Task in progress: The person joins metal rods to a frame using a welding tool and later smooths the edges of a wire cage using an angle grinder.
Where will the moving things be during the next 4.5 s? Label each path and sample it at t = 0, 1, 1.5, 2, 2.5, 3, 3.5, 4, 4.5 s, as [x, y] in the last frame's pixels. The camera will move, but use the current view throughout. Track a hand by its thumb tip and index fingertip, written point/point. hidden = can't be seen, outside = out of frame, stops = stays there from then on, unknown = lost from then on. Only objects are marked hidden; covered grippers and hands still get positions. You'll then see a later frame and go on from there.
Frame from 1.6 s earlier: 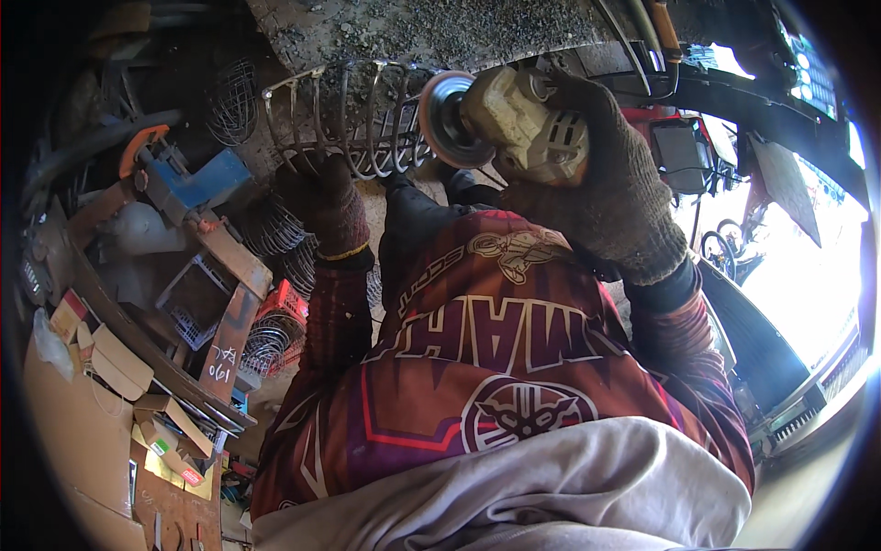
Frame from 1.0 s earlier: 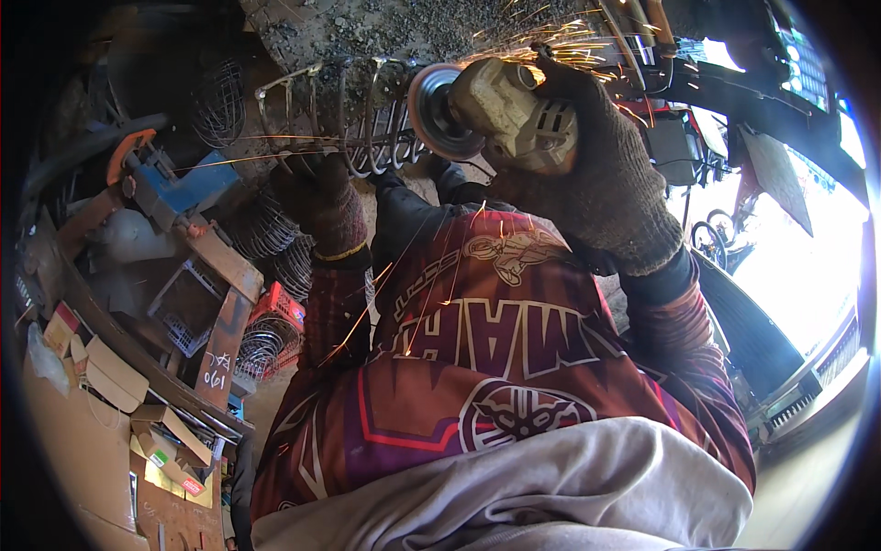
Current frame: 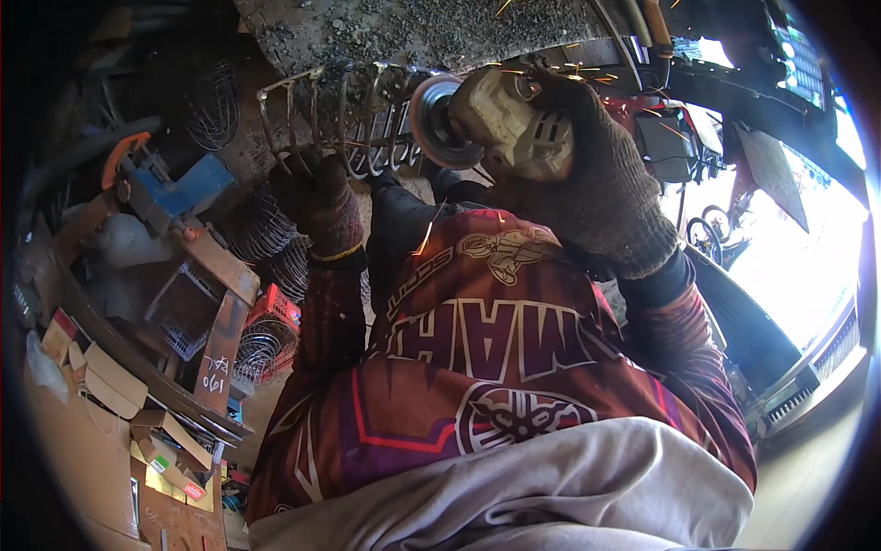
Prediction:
angle grinder: [496, 118] [497, 106] [526, 124] [502, 116] [488, 121] [525, 115] [502, 101] [499, 104] [508, 105]
left hand: [329, 146]/[334, 155] [323, 145]/[312, 150] [329, 139]/[332, 149] [326, 143]/[321, 153] [323, 138]/[324, 156] [321, 146]/[319, 163] [320, 138]/[324, 150] [327, 134]/[314, 150] [319, 138]/[327, 148]
right hand: [506, 180]/[536, 72] [503, 177]/[542, 69] [527, 182]/[557, 97] [501, 180]/[540, 80] [499, 177]/[528, 73] [522, 166]/[561, 78] [501, 173]/[548, 64] [497, 174]/[539, 72] [511, 168]/[553, 68]

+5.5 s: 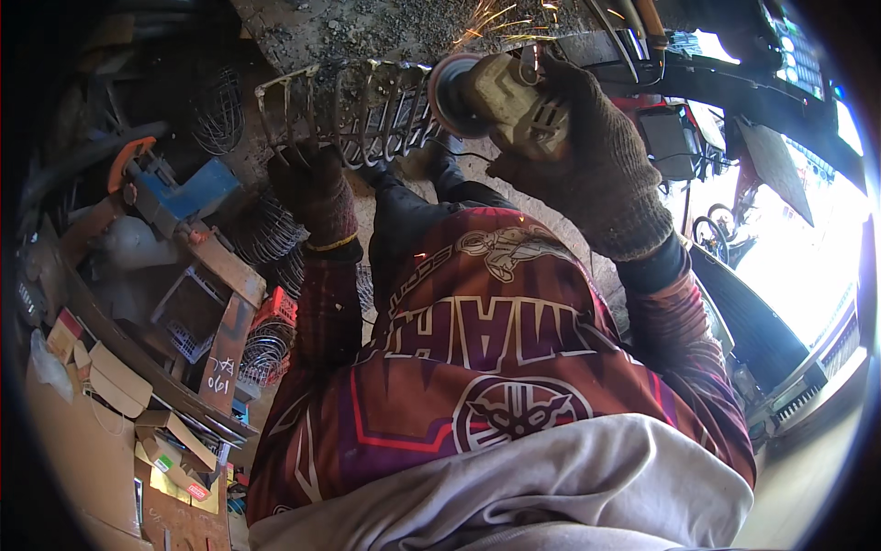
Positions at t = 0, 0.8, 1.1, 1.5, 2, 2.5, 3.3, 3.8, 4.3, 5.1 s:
angle grinder: [502, 102] [463, 107] [477, 112] [459, 113] [456, 109] [452, 114] [462, 102] [454, 113] [466, 110] [445, 107]
left hand: [331, 133]/[301, 148] [318, 138]/[321, 152] [316, 141]/[320, 157] [328, 142]/[316, 157] [319, 139]/[322, 156] [320, 138]/[323, 153] [322, 137]/[323, 149] [326, 139]/[323, 153] [328, 130]/[329, 143] [323, 140]/[323, 156]
right hand: [493, 172]/[532, 57] [487, 180]/[487, 45] [492, 181]/[507, 53] [469, 185]/[501, 54] [462, 188]/[495, 49] [466, 185]/[495, 55] [472, 178]/[498, 56] [474, 173]/[498, 66] [475, 180]/[505, 63] [459, 185]/[485, 47]

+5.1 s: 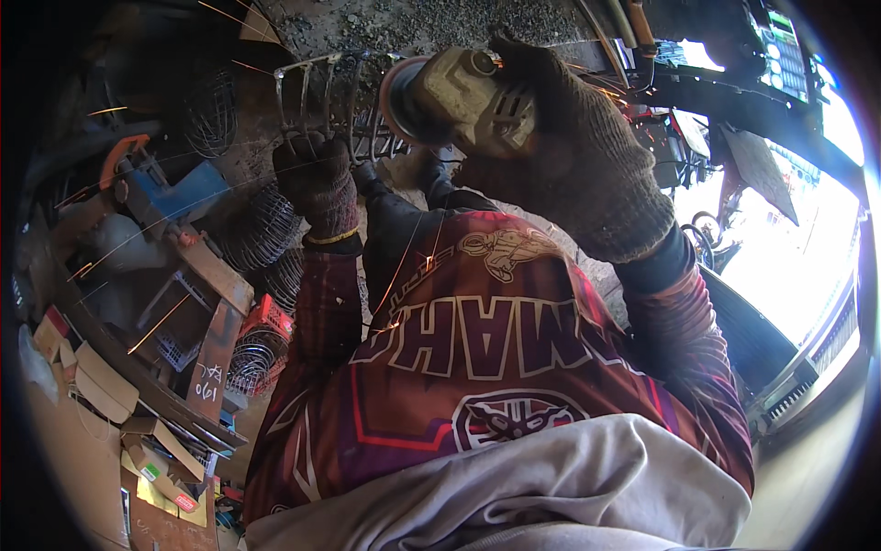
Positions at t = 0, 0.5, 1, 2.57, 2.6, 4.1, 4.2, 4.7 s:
angle grinder: [461, 99] [486, 100] [485, 89] [470, 97] [471, 104] [471, 101] [474, 97] [467, 105]
left hand: [327, 135]/[327, 151] [331, 133]/[323, 148] [322, 137]/[328, 147] [306, 153]/[314, 160] [309, 152]/[316, 162] [347, 136]/[340, 145] stops
right hand: [471, 174]/[500, 46] [494, 164]/[524, 54] [491, 154]/[522, 52] [479, 173]/[512, 46] [478, 176]/[511, 52] [482, 168]/[507, 50] [484, 165]/[509, 50] [484, 169]/[513, 58]

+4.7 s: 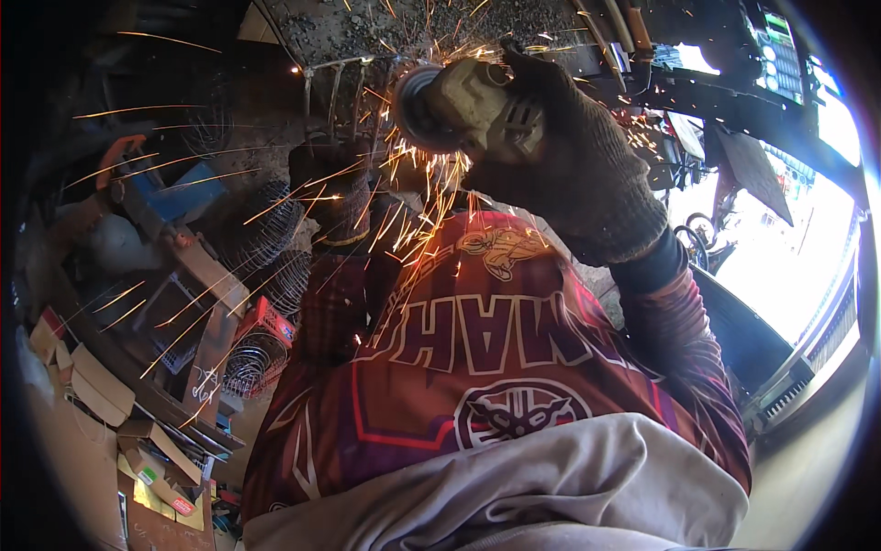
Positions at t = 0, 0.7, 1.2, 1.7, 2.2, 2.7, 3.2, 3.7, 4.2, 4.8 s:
angle grinder: [471, 107] [510, 108] [470, 101] [464, 91] [461, 93] [501, 101] [485, 94] [482, 98] [529, 115] [527, 115]
left hand: [348, 140]/[340, 152] [335, 143]/[321, 162] [331, 145]/[329, 151] [328, 140]/[332, 141] [328, 146]/[332, 156] [349, 141]/[326, 134] [327, 144]/[331, 152] [315, 154]/[311, 157] [314, 145]/[314, 166] [372, 152]/[344, 152]
right hand: [486, 170]/[517, 62] [511, 165]/[540, 81] [483, 172]/[506, 56] [477, 168]/[486, 45] [479, 167]/[488, 45] [506, 150]/[525, 65] [494, 160]/[514, 50] [493, 162]/[513, 59] [529, 166]/[561, 82] [527, 170]/[564, 82]

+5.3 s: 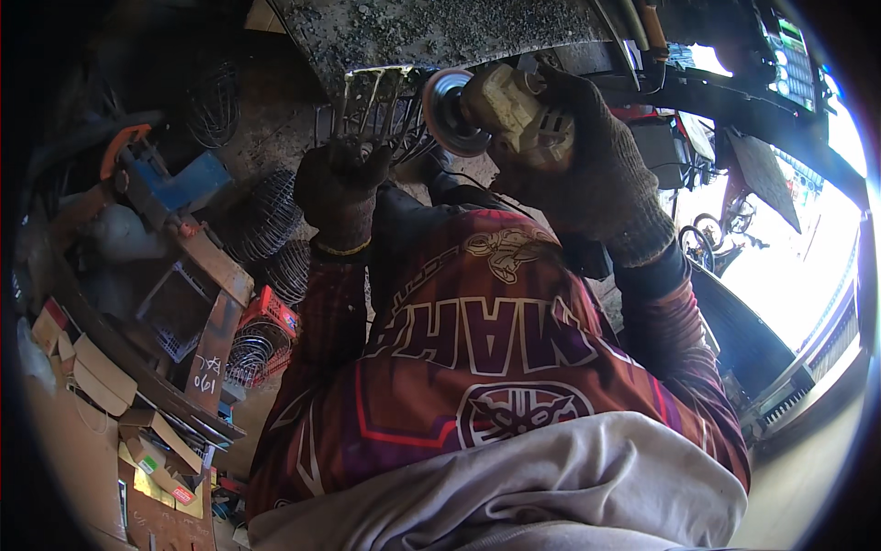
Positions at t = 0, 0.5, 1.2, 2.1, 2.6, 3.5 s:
angle grinder: [501, 113] [484, 109] [476, 124] [486, 118] [484, 107] [495, 107]
right hand: [500, 179]/[535, 76] [486, 179]/[519, 64] [484, 188]/[518, 74] [493, 181]/[524, 61] stops

